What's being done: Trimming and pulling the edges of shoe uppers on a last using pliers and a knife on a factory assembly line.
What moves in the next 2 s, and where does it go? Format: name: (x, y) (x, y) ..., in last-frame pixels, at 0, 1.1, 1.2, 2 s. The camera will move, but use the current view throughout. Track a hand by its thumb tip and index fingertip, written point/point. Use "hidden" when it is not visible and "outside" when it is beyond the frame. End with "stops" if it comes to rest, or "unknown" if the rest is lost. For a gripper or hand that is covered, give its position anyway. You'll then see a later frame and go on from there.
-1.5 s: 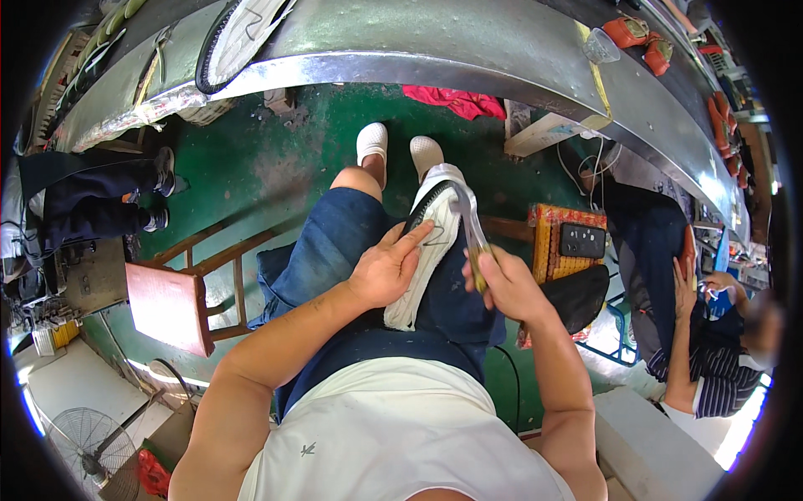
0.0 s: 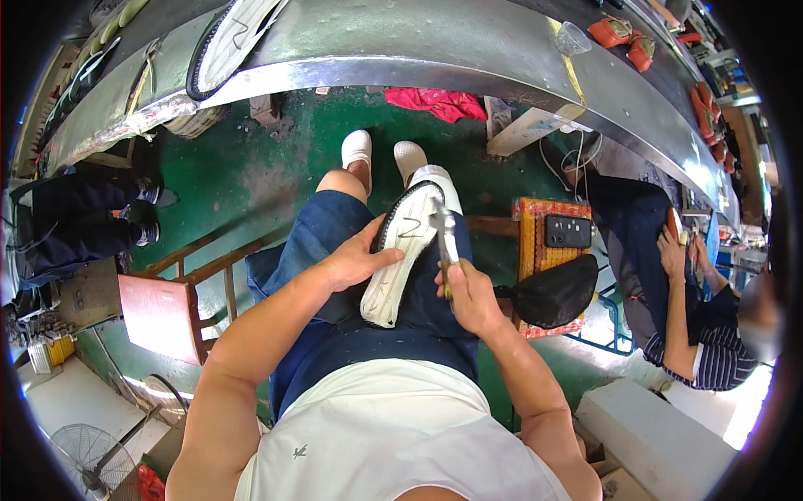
metal lasting pliers: (447, 248) (413, 290) (416, 293) (467, 243)
left hand: (403, 254)/(389, 218) (408, 252)/(398, 219) (406, 253)/(394, 217) (396, 285)/(376, 238)
right hand: (446, 269)/(441, 287) (431, 314)/(442, 296) (433, 317)/(444, 302) (454, 266)/(447, 282)

